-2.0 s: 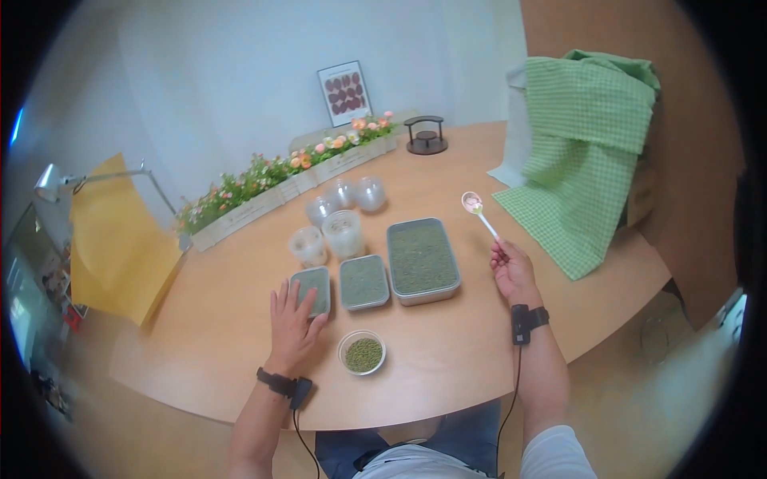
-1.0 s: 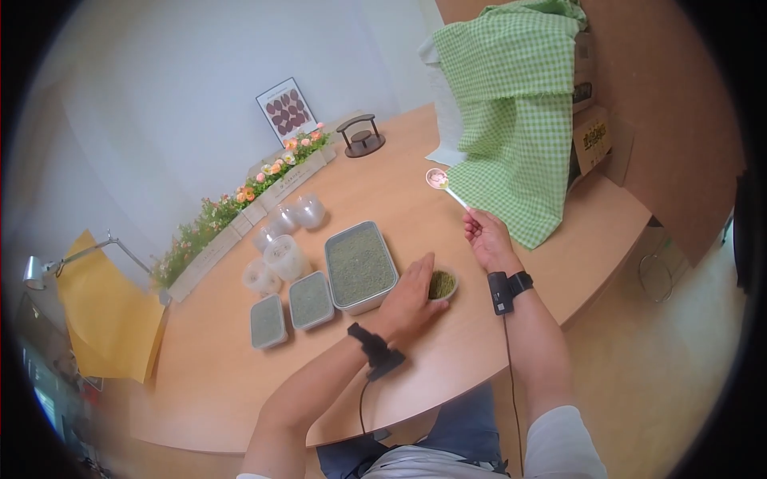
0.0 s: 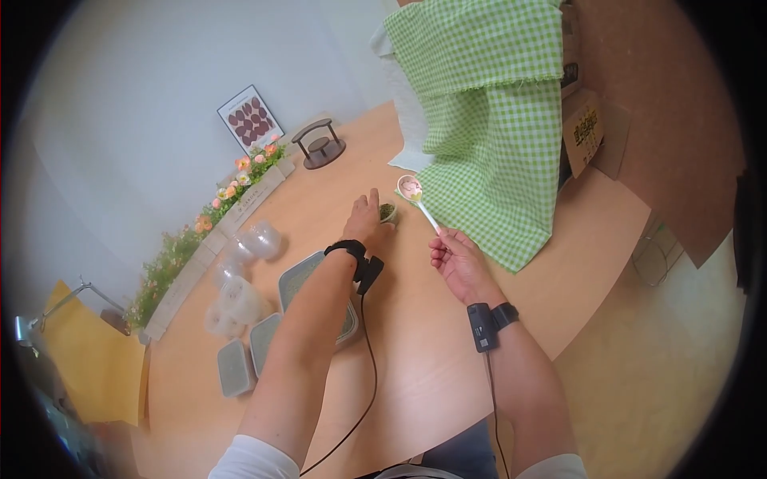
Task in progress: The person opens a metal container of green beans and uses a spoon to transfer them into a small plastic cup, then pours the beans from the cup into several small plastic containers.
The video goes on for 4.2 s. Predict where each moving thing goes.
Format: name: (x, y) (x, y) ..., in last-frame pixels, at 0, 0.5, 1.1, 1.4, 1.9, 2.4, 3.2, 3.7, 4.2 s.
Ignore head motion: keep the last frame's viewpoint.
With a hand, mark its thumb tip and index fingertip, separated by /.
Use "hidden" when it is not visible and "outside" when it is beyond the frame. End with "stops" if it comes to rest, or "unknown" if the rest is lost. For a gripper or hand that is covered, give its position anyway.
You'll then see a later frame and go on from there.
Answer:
white plastic spoon: (421, 205) (413, 211) (413, 214) (412, 215) (415, 215) (413, 218) (390, 240) (382, 197) (338, 194)
round clear plastic cup: (237, 296) (236, 296) (235, 296) (230, 296) (286, 358) (349, 388) stops
large translucent container lid: (300, 280) (300, 280) (300, 280) (300, 280) (300, 280) (300, 280) (300, 280) (300, 280) (313, 303)
left hand: (391, 231)/(373, 191) (260, 260)/(254, 243) (240, 306)/(240, 308) (238, 303)/(236, 308) (293, 386)/(285, 382) (359, 417)/(349, 403) (333, 345)/(321, 323) (332, 346)/(322, 325) (343, 343)/(336, 321)
right hand: (444, 229)/(442, 233) (439, 233)/(436, 235) (440, 234)/(438, 236) (440, 234)/(438, 236) (442, 234)/(439, 237) (440, 236)/(440, 240) (432, 238)/(424, 240) (423, 172)/(411, 186) (391, 162)/(374, 174)

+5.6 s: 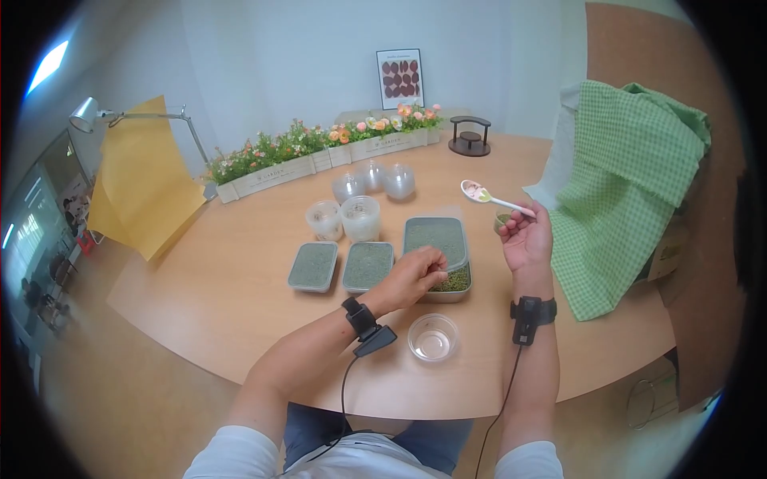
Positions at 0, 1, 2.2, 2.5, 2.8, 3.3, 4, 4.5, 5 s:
white plastic spoon: (494, 200) (463, 203) (461, 265) (458, 267) (462, 263) (474, 281) (441, 305) (467, 252) (448, 276)
large translucent container lid: (435, 242) (425, 243) (413, 230) stops
left hand: (443, 280)/(439, 273) (422, 279)/(415, 254) (412, 280)/(404, 254) (411, 280)/(403, 254) unknown
right hand: (536, 202)/(519, 203) (504, 206)/(488, 207) (488, 260)/(477, 262) (493, 262)/(481, 266) (500, 259)/(487, 262) (510, 256)/(498, 263) (475, 286)/(465, 293) (494, 255)/(486, 254) (479, 267)/(467, 271)

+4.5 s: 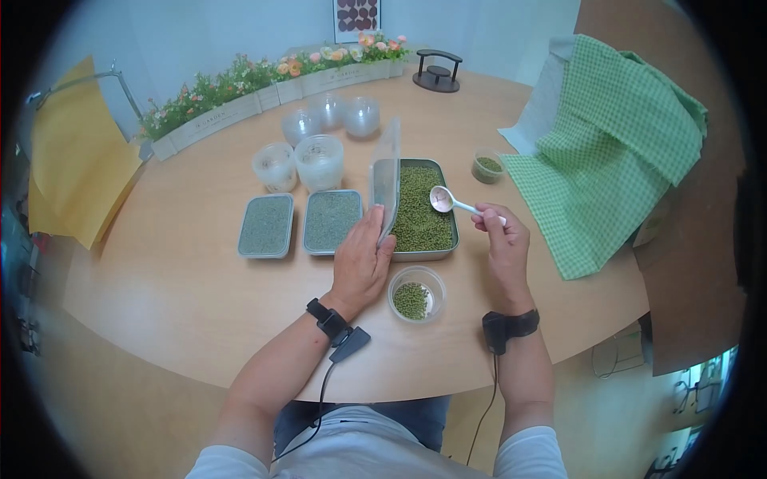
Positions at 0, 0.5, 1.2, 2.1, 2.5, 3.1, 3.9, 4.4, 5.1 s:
white plastic spoon: (457, 205) (432, 232) (442, 222) (441, 256) (434, 214) (424, 223) (435, 231) (440, 222) (434, 269)
right hand: (490, 210)/(478, 208) (469, 223)/(455, 227) (488, 217)/(473, 219) (487, 230)/(472, 237) (474, 226)/(459, 217) (453, 233)/(444, 224) (470, 223)/(458, 225) (482, 219)/(470, 221) (479, 230)/(470, 239)

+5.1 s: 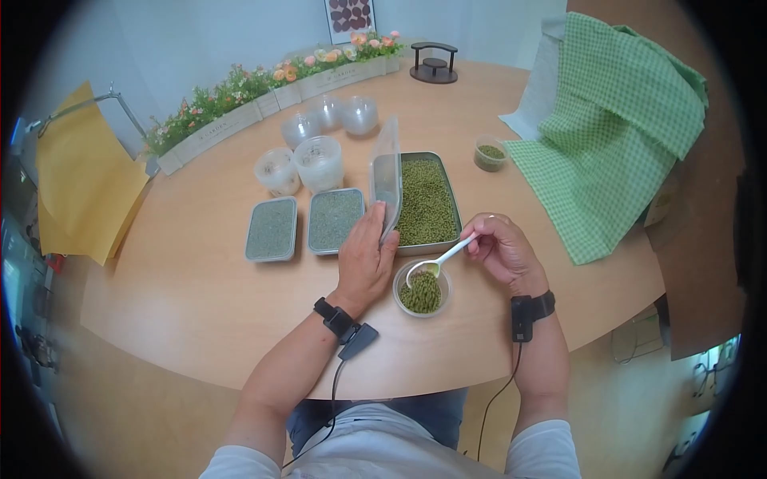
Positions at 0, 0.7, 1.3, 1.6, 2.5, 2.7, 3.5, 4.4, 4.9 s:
white plastic spoon: (437, 261) (491, 250) (483, 253) (476, 255) (477, 252) (479, 250) (485, 248) (492, 247) (499, 241)
large translucent container lid: (386, 176) (414, 194) (418, 197) (419, 195) (422, 192) (425, 188) (425, 185) (416, 206) (416, 189)
left hand: (395, 233)/(380, 204) (412, 244)/(401, 210) (418, 250)/(412, 212) (418, 250)/(417, 213) (422, 247)/(433, 212) (446, 248)/(447, 206) (454, 242)/(460, 201) (442, 157)/(430, 159) (411, 154)/(403, 136)
right hand: (481, 219)/(471, 229) (514, 204)/(515, 223) (504, 206)/(507, 224) (495, 208)/(497, 223) (496, 208)/(496, 226) (498, 207)/(498, 226) (507, 205)/(508, 224) (513, 203)/(515, 223) (516, 201)/(518, 219)

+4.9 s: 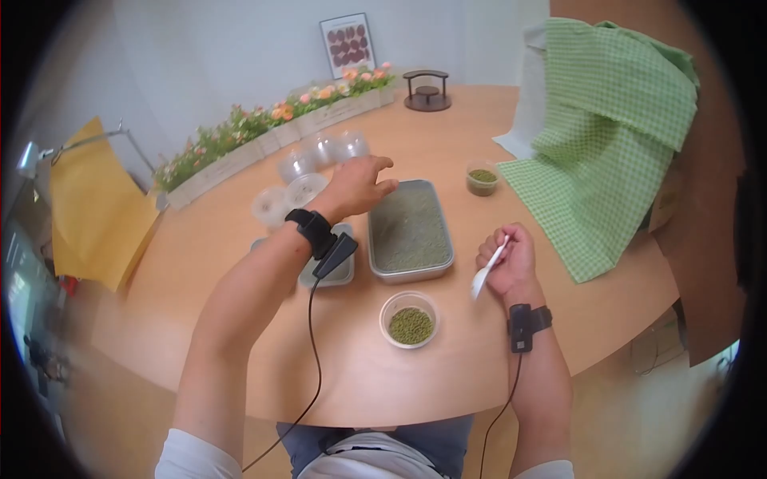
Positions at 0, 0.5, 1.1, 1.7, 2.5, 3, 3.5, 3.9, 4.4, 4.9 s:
white plastic spoon: (489, 267) (474, 301) (427, 326) (375, 213) (348, 228) (338, 244) (350, 244) (355, 232) (397, 248) (379, 295)
small translucent container lid: (336, 266) (336, 266) (320, 255) (319, 255) (289, 235) stops
left hand: (394, 186)/(387, 169) (334, 303)/(322, 267) (337, 288)/(327, 264) (338, 288)/(330, 266) (299, 276)/(291, 253) stops
right hand: (504, 224)/(507, 243) (484, 244)/(488, 271) (436, 265)/(439, 292) (426, 154)/(413, 177) (368, 202)/(367, 211) (355, 224)/(356, 233) (377, 217)/(372, 227) (390, 205)/(381, 216) (413, 199)/(407, 214) (391, 255)/(389, 263)

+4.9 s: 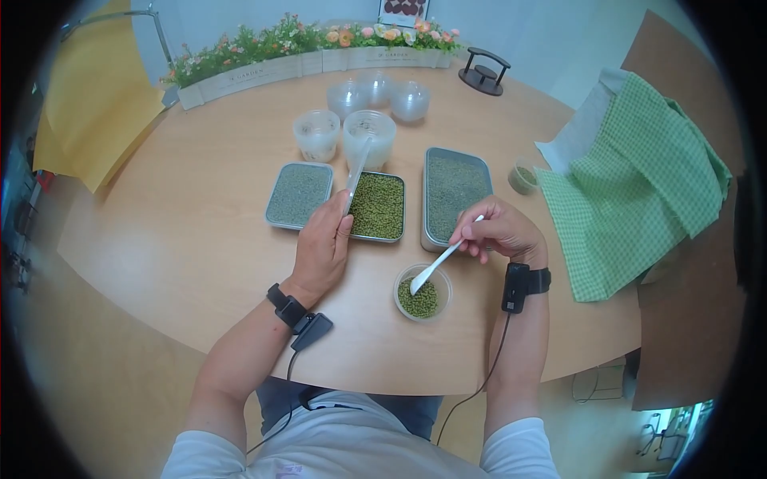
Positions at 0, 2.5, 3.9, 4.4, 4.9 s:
white plastic spoon: (436, 263) (399, 200) (430, 232) (396, 201) (396, 202)
right hand: (462, 228)/(454, 235) (440, 184)/(432, 191) (473, 195)/(461, 204) (431, 183)/(420, 189) (426, 185)/(417, 193)

